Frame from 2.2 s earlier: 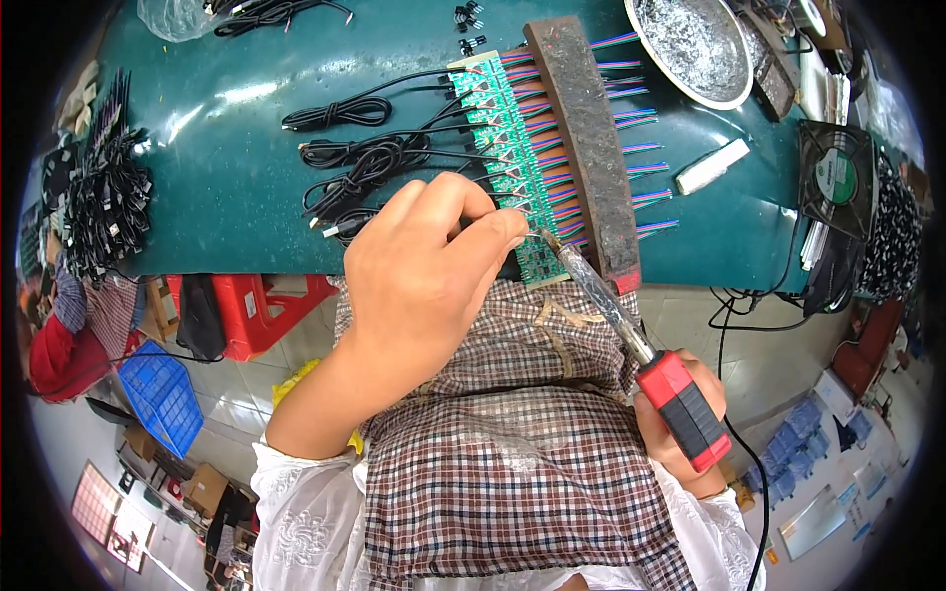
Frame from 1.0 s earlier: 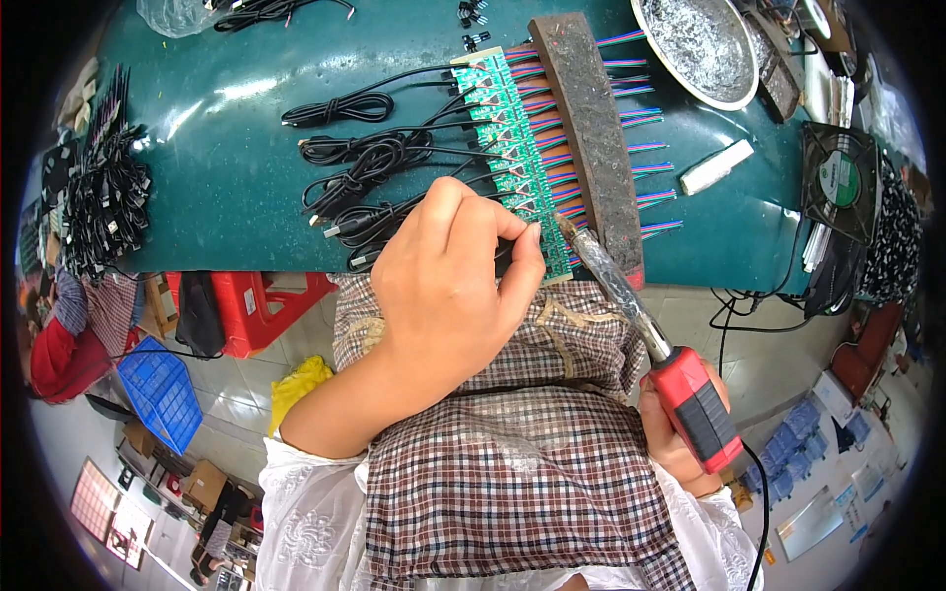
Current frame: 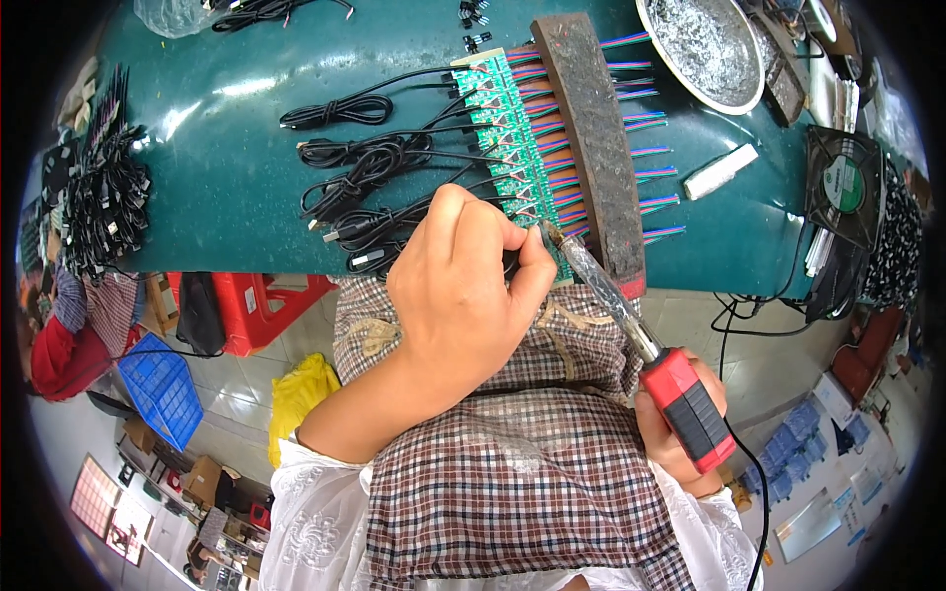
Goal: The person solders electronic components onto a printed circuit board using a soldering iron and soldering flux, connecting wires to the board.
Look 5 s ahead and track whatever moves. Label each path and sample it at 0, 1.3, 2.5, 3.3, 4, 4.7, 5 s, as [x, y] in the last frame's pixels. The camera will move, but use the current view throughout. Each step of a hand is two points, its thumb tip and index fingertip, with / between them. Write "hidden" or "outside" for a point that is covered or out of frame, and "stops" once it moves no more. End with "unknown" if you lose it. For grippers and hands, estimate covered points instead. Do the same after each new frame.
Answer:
red soldering gun: [668, 381] [693, 385] [700, 367] [703, 283] [739, 361] [662, 394] [663, 394]
coiled black USB cable: [510, 260] hidden [422, 277] [422, 277] hidden hidden hidden
coiled black USB cable: hidden hidden [202, 16] [507, 341] [480, 281] [487, 274] [489, 275]
right hand: [635, 392]/[647, 375] [650, 387]/[659, 383] [642, 392]/[655, 375] [570, 335]/[618, 293] [657, 395]/[682, 367] [629, 407]/[644, 395] [630, 406]/[644, 396]

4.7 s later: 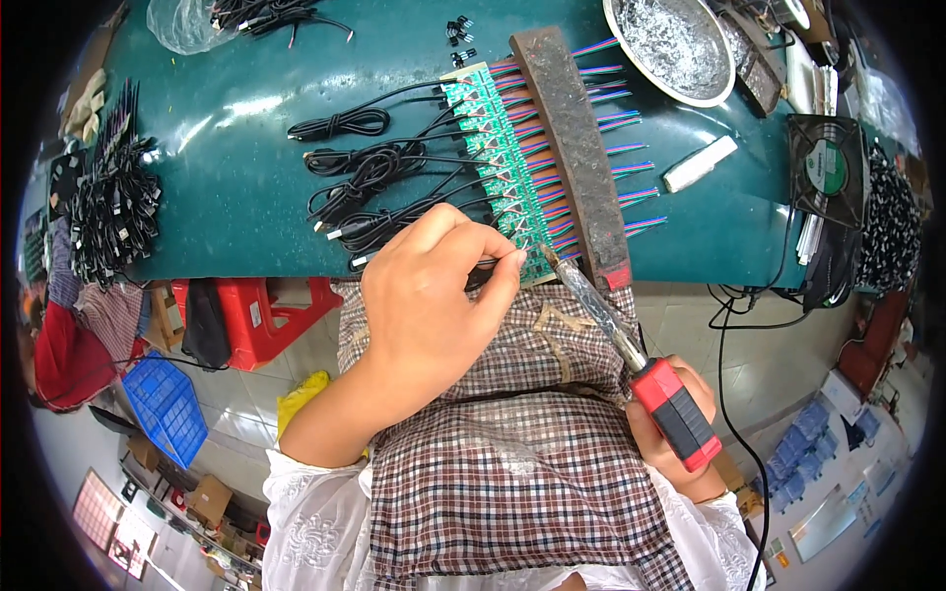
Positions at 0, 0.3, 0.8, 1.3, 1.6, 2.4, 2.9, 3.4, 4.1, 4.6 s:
red soldering gun: [659, 387] [660, 387] [676, 390] [689, 388] [707, 380] [714, 374] [710, 374] [695, 386] [660, 382] [655, 384]
coiled black USB cable: [480, 273] [484, 274] [487, 273] [500, 264] [509, 265] [517, 270] [507, 268] [496, 265] stops
left hand: [508, 254]/[500, 253] [509, 254]/[499, 253] [510, 254]/[499, 250] [516, 251]/[510, 242] [522, 255]/[522, 247] [544, 266]/[520, 256] [502, 284]/[498, 272] [511, 251]/[502, 248] [508, 247]/[495, 246] [504, 247]/[494, 244]

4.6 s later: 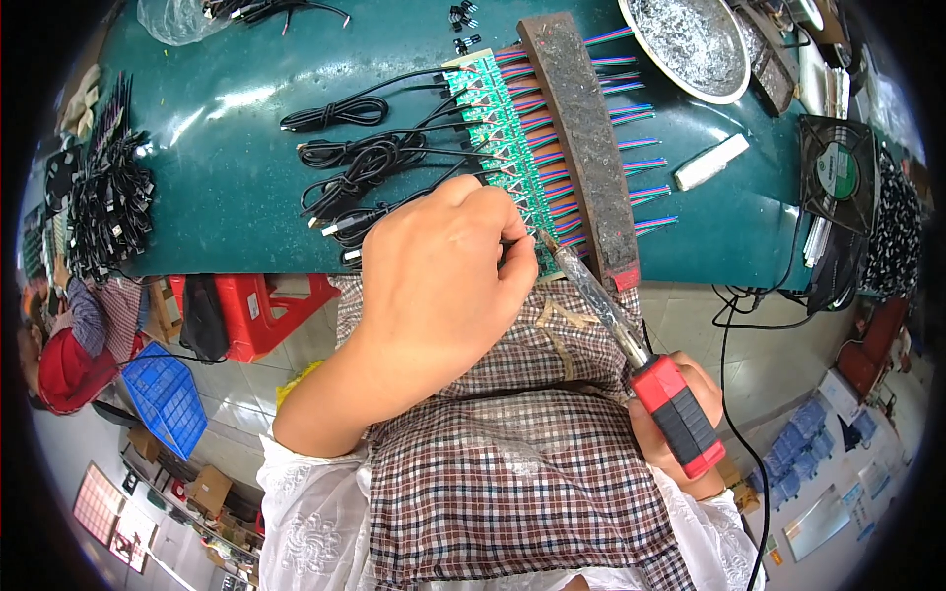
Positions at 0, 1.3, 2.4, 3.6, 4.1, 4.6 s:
red soldering gun: [659, 386] [689, 372] [693, 301] [717, 306] [729, 298] [719, 291]
coiled black USB cable: [504, 254] [480, 274] hidden hidden hidden hidden
coiled black USB cable: [293, 6] [288, 8] [522, 344] [504, 348] [530, 354] [517, 356]
left hand: [508, 243]/[498, 240] [334, 25]/[341, 6] [567, 343]/[558, 333] [553, 320]/[545, 320] [573, 336]/[562, 329] [558, 332]/[548, 326]
right hand: [632, 399]/[648, 388] [645, 391]/[661, 376] [594, 343]/[626, 316] [584, 343]/[634, 299] [583, 344]/[656, 286] [576, 339]/[636, 284]

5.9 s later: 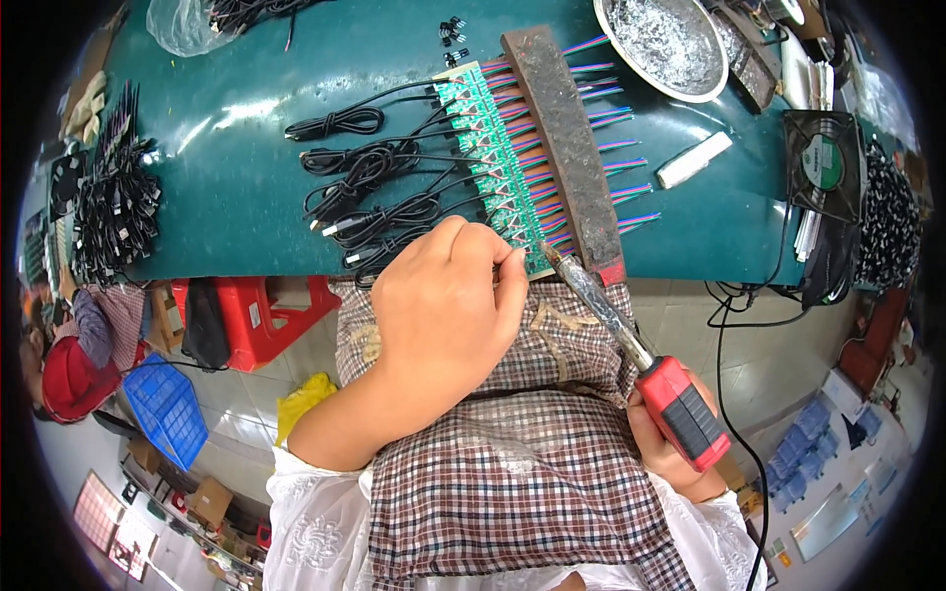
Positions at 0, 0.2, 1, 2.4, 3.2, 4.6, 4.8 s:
red soldering gun: [665, 386] [662, 384] [682, 389] [710, 307] [678, 399] [694, 393] [693, 391]
left hand: [510, 261]/[494, 266] [511, 262]/[496, 264] [515, 261]/[500, 262] [554, 248]/[540, 242] [512, 263]/[497, 260] stops
right hand: [623, 402]/[645, 382] [622, 398]/[642, 385] [631, 411]/[646, 399] [679, 324]/[686, 308] [629, 415]/[645, 400] stops

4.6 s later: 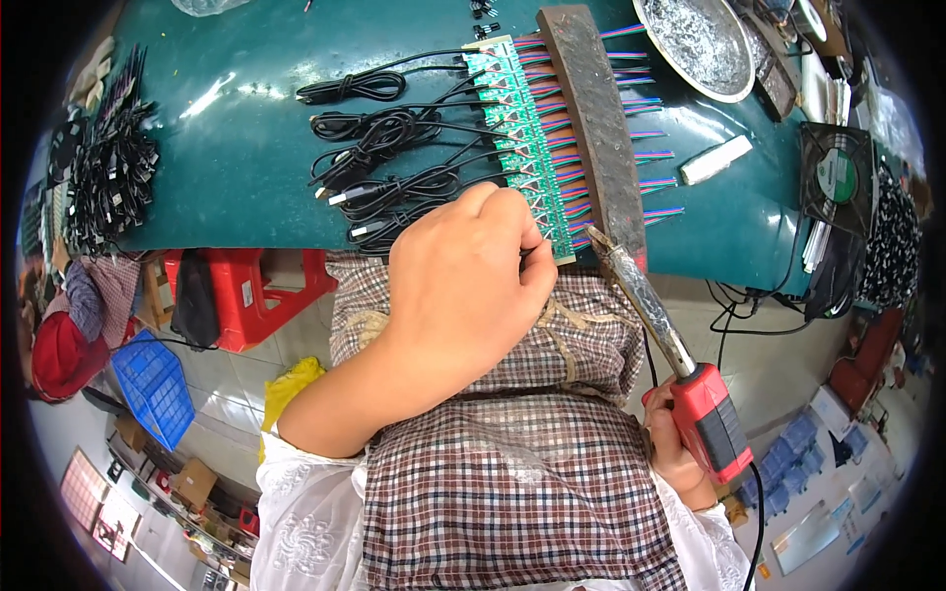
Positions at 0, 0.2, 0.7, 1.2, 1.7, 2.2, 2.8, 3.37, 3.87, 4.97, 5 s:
red soldering gun: [699, 394] [699, 392] [716, 372] [705, 355] [705, 349] [712, 353] [728, 355] [709, 280] [756, 289] [730, 377] [727, 384]
coiled black USB cable: [525, 260] [527, 255] [480, 265] [480, 265] [480, 265] [480, 265] [480, 265] hidden hidden hidden hidden
coiled black USB cable: hidden hidden hidden outside [258, 99] [263, 84] [302, 79] [498, 338] [496, 347] [489, 269] [490, 268]
left hand: [530, 244]/[513, 244] [532, 243]/[515, 244] [455, 186]/[445, 171] outside [305, 105]/[268, 66] [293, 99]/[244, 103] [295, 91]/[295, 77] [550, 345]/[550, 333] [551, 358]/[543, 349] [526, 262]/[517, 257] [525, 259]/[518, 253]
right hand: [638, 416]/[653, 398] [640, 413]/[655, 397] [661, 391]/[666, 389] [668, 371]/[669, 364] [666, 370]/[667, 361] [673, 370]/[675, 358] [661, 380]/[671, 357] [568, 359]/[621, 300] [602, 348]/[677, 282] [666, 425]/[684, 378] [666, 434]/[676, 389]

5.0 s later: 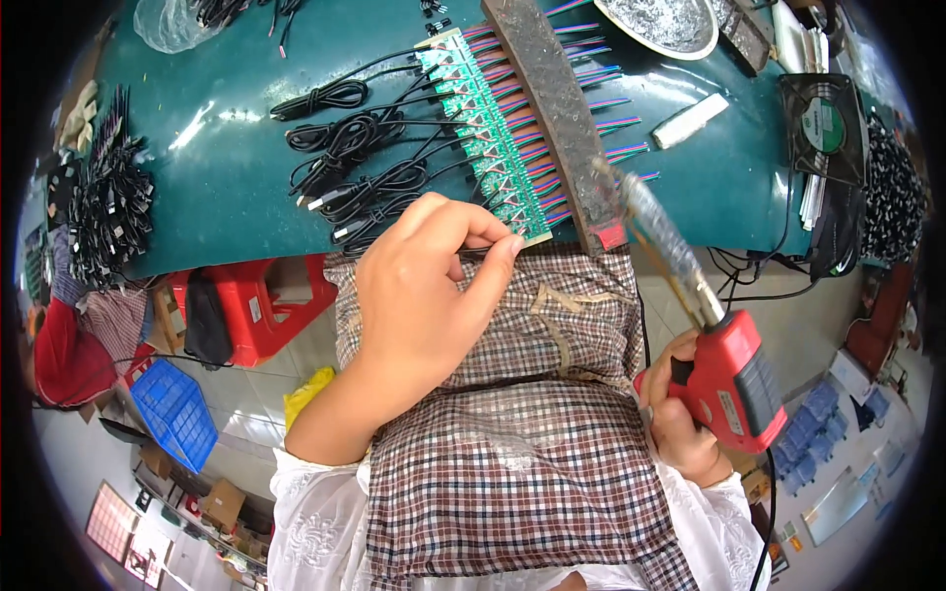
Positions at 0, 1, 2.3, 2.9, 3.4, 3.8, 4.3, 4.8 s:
red soldering gun: [727, 350] [668, 369] [706, 382] [676, 387] [671, 385] [674, 387] [716, 385] [767, 301]
left hand: [504, 242]/[495, 238] [506, 234]/[497, 233] [509, 239]/[511, 227] [491, 261]/[515, 244] [495, 265]/[511, 248] [497, 266]/[513, 247] [495, 269]/[515, 250] [489, 269]/[507, 252]
right hand: [667, 407]/[676, 360] [634, 383]/[646, 370] [644, 399]/[656, 385] [641, 396]/[652, 389] [638, 397]/[650, 388] [641, 395]/[652, 388] [653, 402]/[663, 392] [685, 327]/[705, 286]

